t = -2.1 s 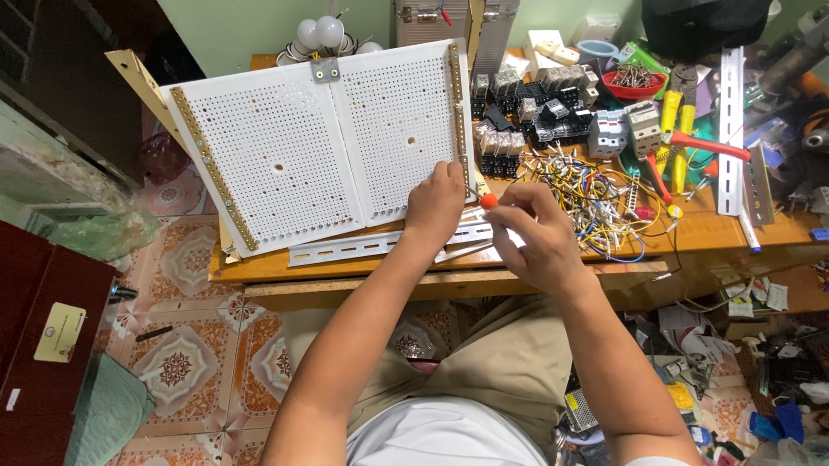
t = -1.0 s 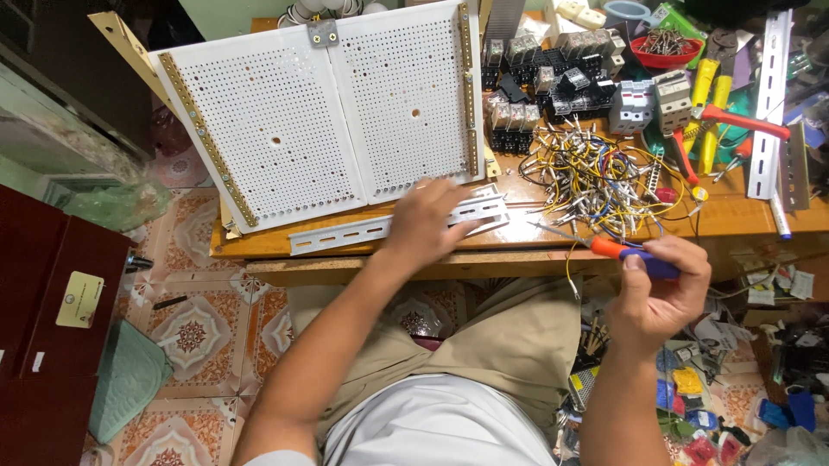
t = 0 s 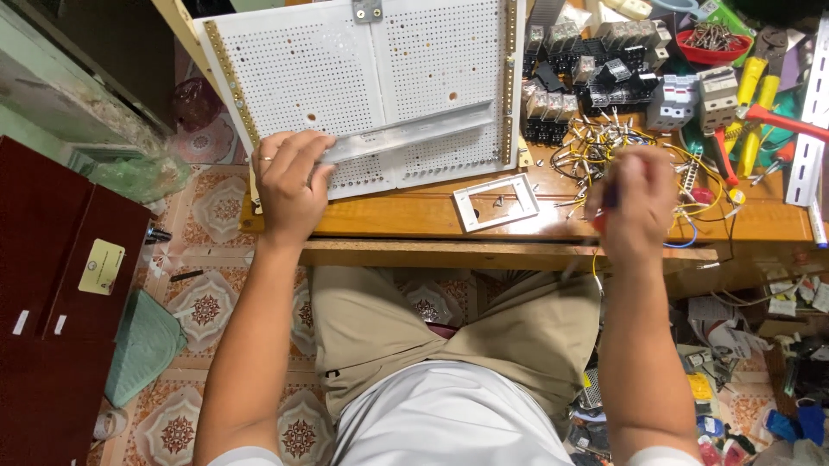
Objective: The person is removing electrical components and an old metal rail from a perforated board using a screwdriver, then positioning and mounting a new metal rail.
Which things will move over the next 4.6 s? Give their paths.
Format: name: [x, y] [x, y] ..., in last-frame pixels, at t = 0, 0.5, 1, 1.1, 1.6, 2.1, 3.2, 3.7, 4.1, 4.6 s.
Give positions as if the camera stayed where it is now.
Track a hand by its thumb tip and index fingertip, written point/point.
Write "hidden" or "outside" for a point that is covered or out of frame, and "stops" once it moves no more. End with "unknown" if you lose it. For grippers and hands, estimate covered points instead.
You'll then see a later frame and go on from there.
orange and blue screwdriver: [602, 220] [524, 148] [520, 151] [519, 152] [524, 155] [575, 172] [519, 157] [520, 152] stops
slotted metal DIN rail: [385, 137] [398, 150] [396, 151] [396, 152] [388, 155] stops
left hand: [327, 156]/[331, 138] [350, 163]/[344, 149] [341, 166]/[314, 154] [335, 165]/[300, 151] [319, 179]/[288, 153] [314, 177]/[283, 154] [318, 180]/[285, 155] [305, 176]/[260, 143] [302, 181]/[253, 165] [303, 180]/[257, 165]
right hand: [630, 158]/[618, 158] [495, 159]/[494, 117] [498, 150]/[496, 123] [498, 150]/[496, 123] [498, 159]/[498, 120] [536, 167]/[547, 133] [494, 159]/[492, 124] [500, 153]/[496, 126] stops

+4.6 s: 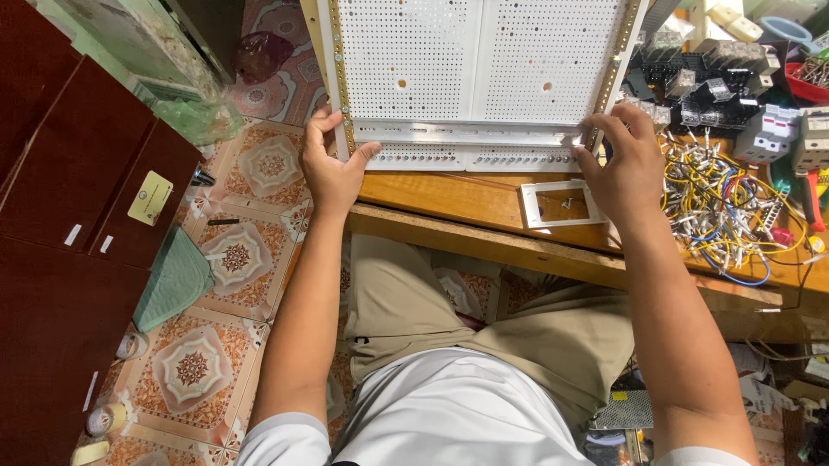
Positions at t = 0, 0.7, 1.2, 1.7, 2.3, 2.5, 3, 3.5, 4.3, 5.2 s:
orange and blue screwdriver: [606, 150] [609, 151] [608, 151] [608, 151] [605, 151] [605, 152] [673, 170] [659, 179] [624, 188] [486, 152]
left hand: [380, 142]/[339, 118] [373, 161]/[358, 115] [355, 163]/[353, 117] [352, 165]/[354, 117] [373, 143]/[354, 120] stops
right hand: [582, 151]/[588, 121] [583, 152]/[589, 122] [581, 152]/[587, 122] [582, 151]/[587, 121] [579, 151]/[586, 120] [579, 152]/[587, 116] [629, 153]/[652, 127] [642, 190]/[646, 173] [610, 200]/[615, 191] [470, 168]/[472, 150]

